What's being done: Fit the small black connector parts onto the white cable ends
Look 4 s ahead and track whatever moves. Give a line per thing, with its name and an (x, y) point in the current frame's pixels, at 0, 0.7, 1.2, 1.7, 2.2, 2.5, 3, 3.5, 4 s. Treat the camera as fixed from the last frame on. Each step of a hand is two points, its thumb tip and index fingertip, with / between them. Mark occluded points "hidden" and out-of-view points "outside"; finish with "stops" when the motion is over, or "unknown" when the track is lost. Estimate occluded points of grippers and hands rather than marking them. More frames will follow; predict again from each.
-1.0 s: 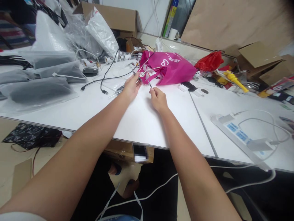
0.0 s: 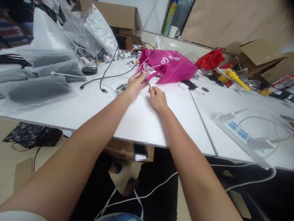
left hand: (147, 72)/(147, 73) (155, 80)/(151, 80) (154, 77)/(152, 80) (152, 78)/(150, 75) (153, 77)/(148, 75) (153, 77)/(149, 75) (154, 78)/(149, 76) (153, 77)/(151, 79) (154, 76)/(152, 77)

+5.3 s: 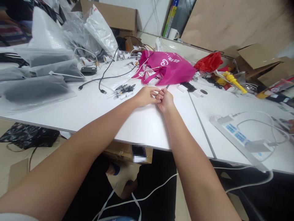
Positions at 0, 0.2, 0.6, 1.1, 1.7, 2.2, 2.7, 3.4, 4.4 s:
dark grey pen: (165, 90) (173, 86) (169, 95) (171, 95) (173, 99) stops
white pen barrel: hidden hidden hidden hidden hidden (127, 96) (128, 98) (140, 90) (151, 85)
left hand: (160, 103)/(163, 93) (161, 102)/(162, 93) (157, 101)/(157, 102) (151, 99)/(154, 97) (126, 90)/(122, 97) (113, 87)/(107, 94) (108, 85)/(107, 84) (107, 86)/(110, 86) (136, 89)/(135, 95)
right hand: (163, 88)/(163, 90) (170, 88)/(165, 90) (170, 101)/(170, 94) (173, 95)/(174, 89) (158, 97)/(154, 95) (139, 99)/(135, 93) (132, 99)/(127, 97) (145, 95)/(141, 89) (151, 90)/(149, 87)

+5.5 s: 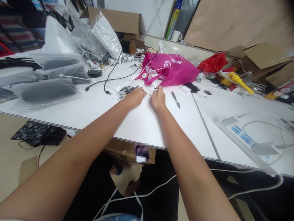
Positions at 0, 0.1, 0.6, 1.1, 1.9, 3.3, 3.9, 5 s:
white pen barrel: (155, 87) (155, 87) (154, 86) (153, 87) (148, 90) (149, 88) (145, 89) (148, 89)
left hand: (143, 95)/(146, 97) (144, 96)/(146, 98) (139, 97)/(142, 99) (140, 99)/(143, 97) (146, 92)/(146, 89) (147, 93)/(149, 89) (146, 83)/(145, 78) (149, 84)/(150, 82)
right hand: (155, 90)/(153, 88) (155, 91)/(153, 88) (155, 91)/(153, 89) (151, 89)/(151, 93) (142, 94)/(145, 95) (144, 94)/(145, 90) (143, 90)/(141, 92) (144, 86)/(143, 88)

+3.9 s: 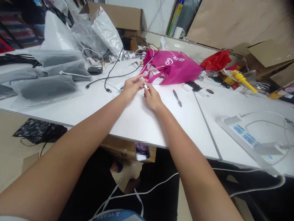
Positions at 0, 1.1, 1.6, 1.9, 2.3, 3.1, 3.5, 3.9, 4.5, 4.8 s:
white pen barrel: (146, 87) (149, 87) (155, 84) (156, 87) (156, 88) (161, 84) stops
left hand: (147, 80)/(146, 75) (151, 82)/(151, 79) (147, 81)/(151, 81) (147, 89)/(150, 91) (148, 96)/(151, 93) (132, 90)/(132, 90) (131, 91)/(132, 92) (131, 91)/(131, 92) (134, 90)/(133, 90) (136, 86)/(136, 87)
right hand: (145, 88)/(142, 90) (146, 84)/(144, 86) (151, 78)/(150, 83) (157, 76)/(156, 81) (156, 77)/(156, 80) (159, 78)/(159, 82) stops

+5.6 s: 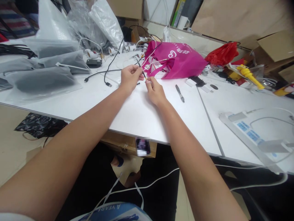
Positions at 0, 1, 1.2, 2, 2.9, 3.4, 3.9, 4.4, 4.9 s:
white pen barrel: (148, 82) (150, 81) (150, 82) (152, 79) (156, 78) (156, 78) (157, 77) (152, 80) (152, 81)
thin black pen refill: (142, 70) (147, 76) (148, 77) (150, 73) (154, 72) (153, 73) (155, 72) (150, 77) (150, 77)
grey pen grip section: hidden hidden hidden hidden hidden (125, 71) (146, 69) (144, 71) (146, 72)
left hand: (145, 67)/(140, 70) (149, 67)/(146, 72) (148, 71)/(146, 75) (144, 65)/(141, 69) (125, 84)/(122, 81) (127, 78)/(128, 73) (148, 64)/(146, 63) (141, 66)/(143, 62) (143, 66)/(144, 63)
right hand: (145, 78)/(144, 83) (146, 77)/(145, 83) (145, 78)/(144, 84) (151, 75)/(147, 82) (154, 74)/(150, 80) (154, 74)/(150, 81) (156, 74)/(152, 81) (150, 80)/(149, 86) (149, 78)/(148, 85)

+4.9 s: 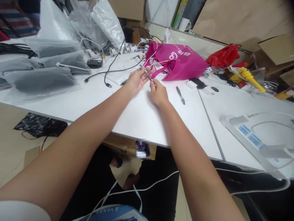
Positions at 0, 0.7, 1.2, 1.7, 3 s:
grey pen grip section: (147, 73) (149, 76) stops
left hand: (144, 67)/(145, 64) (150, 74)/(149, 73) (154, 77)/(152, 79) (152, 78)/(152, 80) (150, 71)/(147, 72)

